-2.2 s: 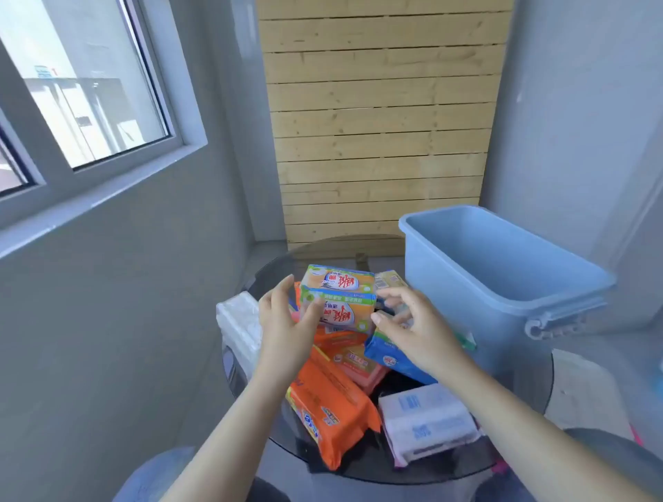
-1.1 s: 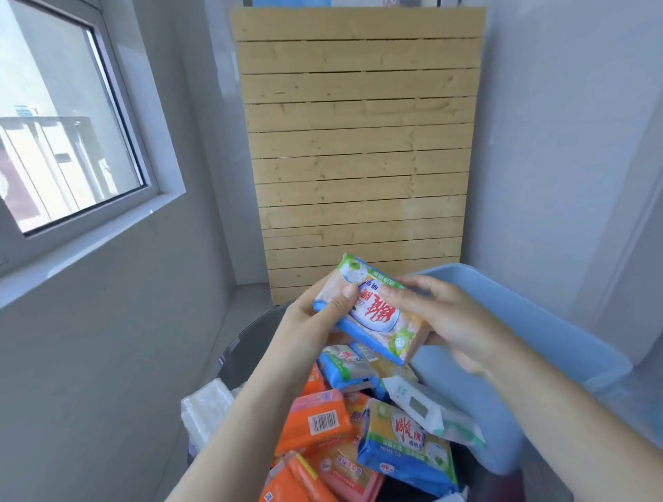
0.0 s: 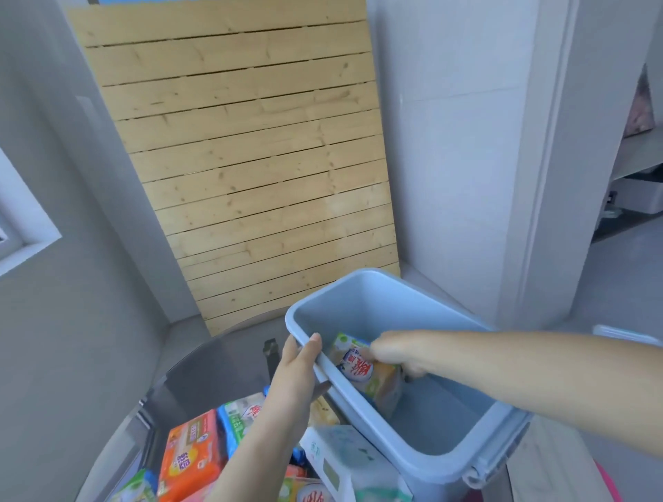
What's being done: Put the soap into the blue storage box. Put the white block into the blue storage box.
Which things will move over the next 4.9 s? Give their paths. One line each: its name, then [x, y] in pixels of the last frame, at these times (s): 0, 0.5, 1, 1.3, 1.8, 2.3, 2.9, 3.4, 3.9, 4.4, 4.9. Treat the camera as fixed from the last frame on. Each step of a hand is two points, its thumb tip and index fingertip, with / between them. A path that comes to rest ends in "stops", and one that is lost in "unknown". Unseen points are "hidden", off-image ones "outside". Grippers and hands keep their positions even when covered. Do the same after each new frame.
white wrapped block: outside outside outside outside outside outside outside [166, 420] [341, 298] [385, 331] [385, 346]
left hand: [316, 335]/[320, 323] [315, 335]/[315, 325] [317, 333]/[316, 329] [282, 369]/[283, 349] outside outside outside [127, 436]/[123, 379] [320, 301]/[327, 284] [317, 324]/[280, 303] [314, 327]/[277, 302]
right hand: [362, 354]/[364, 363] [351, 354]/[357, 372] [344, 321]/[358, 332] [321, 319]/[312, 328] outside outside outside [163, 429]/[128, 408] [338, 285]/[351, 242] [369, 320]/[373, 289] [371, 346]/[373, 309]

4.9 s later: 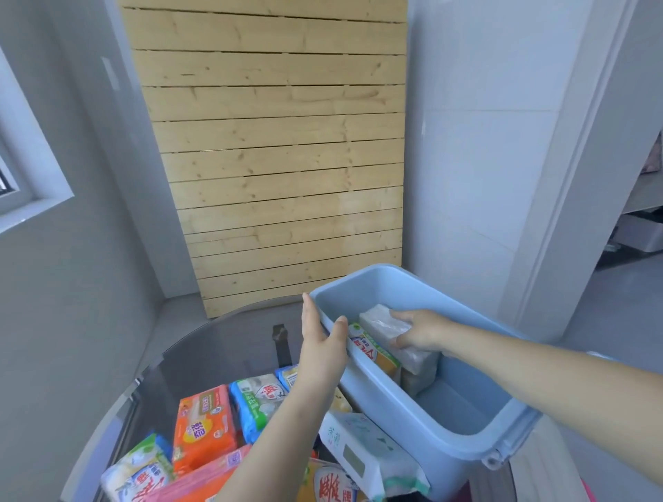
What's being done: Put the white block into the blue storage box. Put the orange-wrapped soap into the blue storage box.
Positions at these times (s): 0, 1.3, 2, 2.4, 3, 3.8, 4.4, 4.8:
orange Tide soap pack: outside outside outside outside [274, 493] [411, 337] [471, 360] [466, 370]
left hand: [340, 315]/[303, 287] outside outside outside [236, 468]/[236, 390] [396, 270]/[385, 290] [354, 330]/[322, 294] [349, 332]/[308, 299]
right hand: [387, 341]/[390, 306] outside outside outside [341, 489]/[315, 492] [394, 378]/[396, 324] [448, 361]/[481, 347] [444, 376]/[473, 351]

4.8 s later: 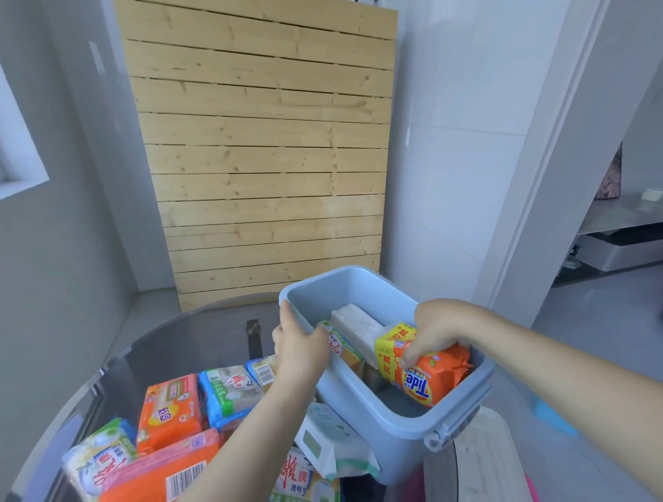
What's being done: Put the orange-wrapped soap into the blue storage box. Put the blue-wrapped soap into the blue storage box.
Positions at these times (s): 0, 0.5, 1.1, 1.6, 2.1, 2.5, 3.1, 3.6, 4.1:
orange Tide soap pack: [423, 365] [414, 379] [408, 387] [409, 389] [385, 385] [398, 380] stops
blue-edged tan soap with barcode: [265, 372] [265, 372] [265, 372] [265, 372] [265, 372] [265, 372] [257, 369] [271, 376] [242, 340]
blue plastic storage box: [383, 367] [377, 365] [376, 364] [377, 364] [369, 365] [374, 357] stops
left hand: [316, 326]/[280, 294] [319, 326]/[287, 292] [320, 325]/[290, 291] [320, 326]/[290, 291] [312, 318]/[315, 294] [264, 341]/[269, 328] [178, 367]/[192, 368] [174, 366]/[190, 363] [189, 357]/[207, 349]
right hand: [400, 368]/[428, 347] [396, 391]/[414, 363] [396, 395]/[418, 371] [390, 386]/[416, 368] [370, 358]/[392, 362] [298, 367]/[293, 345] [251, 369]/[262, 352] [248, 365]/[259, 353] [221, 315]/[228, 291]

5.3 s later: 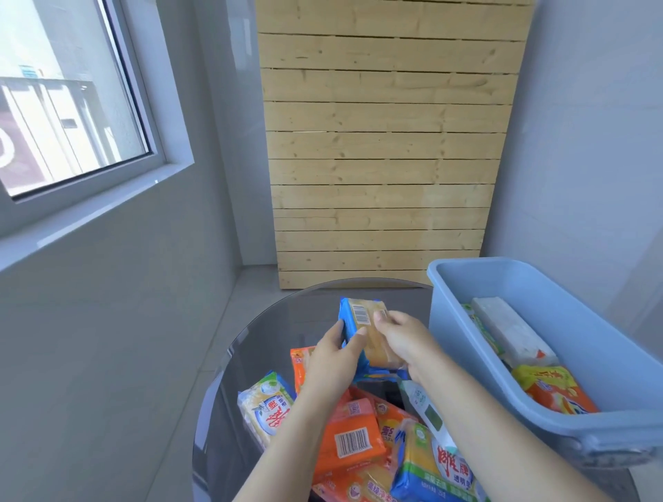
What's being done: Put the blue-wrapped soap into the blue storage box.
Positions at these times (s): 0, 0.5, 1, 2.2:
blue-edged tan soap with barcode: [371, 333] [415, 296] [555, 317] [514, 378]
blue and green wrapped soap bar: [379, 373] [424, 353] [563, 364] hidden
left hand: [364, 327]/[372, 330] [402, 294]/[384, 268] [468, 300]/[453, 285] [480, 320]/[499, 305]
right hand: [375, 310]/[369, 317] [418, 276]/[405, 262] [533, 296]/[526, 304] [496, 363]/[504, 370]

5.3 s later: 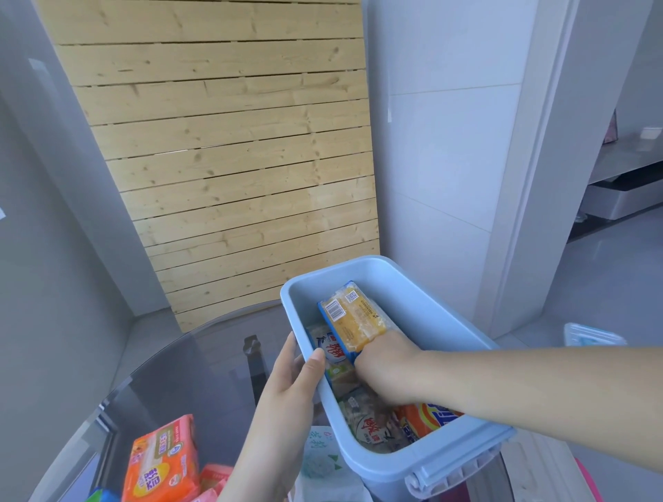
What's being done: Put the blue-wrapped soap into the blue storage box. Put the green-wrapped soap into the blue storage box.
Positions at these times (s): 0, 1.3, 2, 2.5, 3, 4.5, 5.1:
blue-edged tan soap with barcode: [355, 319] [375, 401] [370, 409] [367, 403] hidden [372, 413] [372, 413]
white and green wrapped soap: [329, 468] [329, 468] [329, 468] [329, 468] [329, 468] outside outside
left hand: [321, 351]/[333, 323] [319, 348]/[333, 324] [319, 347]/[327, 321] [318, 347]/[326, 324] [294, 443]/[314, 430] outside outside
right hand: [374, 384]/[383, 380] [378, 424]/[361, 367] [373, 422]/[338, 383] [367, 410]/[359, 378] [343, 421]/[326, 414] outside outside

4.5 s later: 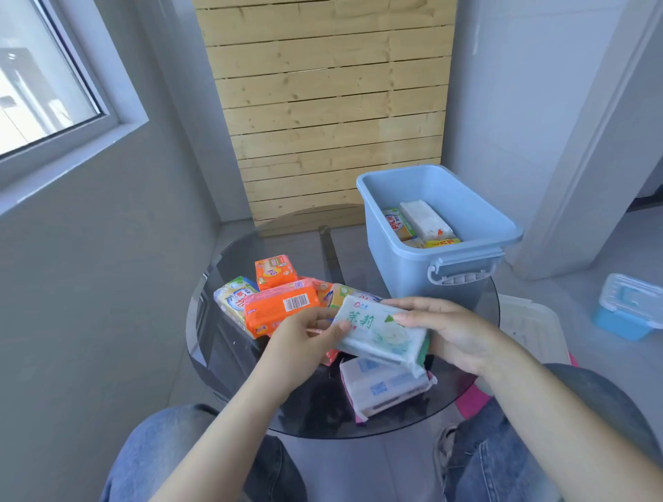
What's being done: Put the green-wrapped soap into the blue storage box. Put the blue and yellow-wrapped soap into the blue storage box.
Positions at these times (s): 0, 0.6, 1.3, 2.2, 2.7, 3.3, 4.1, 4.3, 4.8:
white and green wrapped soap: [380, 331] [378, 360] [356, 284] [429, 191] [415, 193] [395, 209] [390, 196] stops
white and pink wrapped soap: [384, 384] [387, 386] [355, 320] [409, 230] [427, 230] [406, 239] [401, 217] stops
blue and yellow large soap pack: [350, 296] [350, 296] [350, 296] [350, 296] [350, 296] [350, 296] [350, 296] [367, 320] [369, 329]
left hand: [346, 320]/[344, 312] [360, 363]/[361, 380] [330, 283]/[338, 280] [409, 152]/[406, 182] [373, 196]/[367, 184] [377, 202]/[367, 185] [291, 252]/[296, 245] [287, 261]/[290, 258] [283, 270]/[292, 263]
right hand: [391, 322]/[377, 307] [394, 342]/[395, 359] [381, 271]/[380, 268] [412, 167]/[403, 195] [404, 176]/[404, 193] [388, 183]/[396, 207] [319, 260]/[313, 243] [318, 299]/[319, 288] [323, 298]/[345, 300]

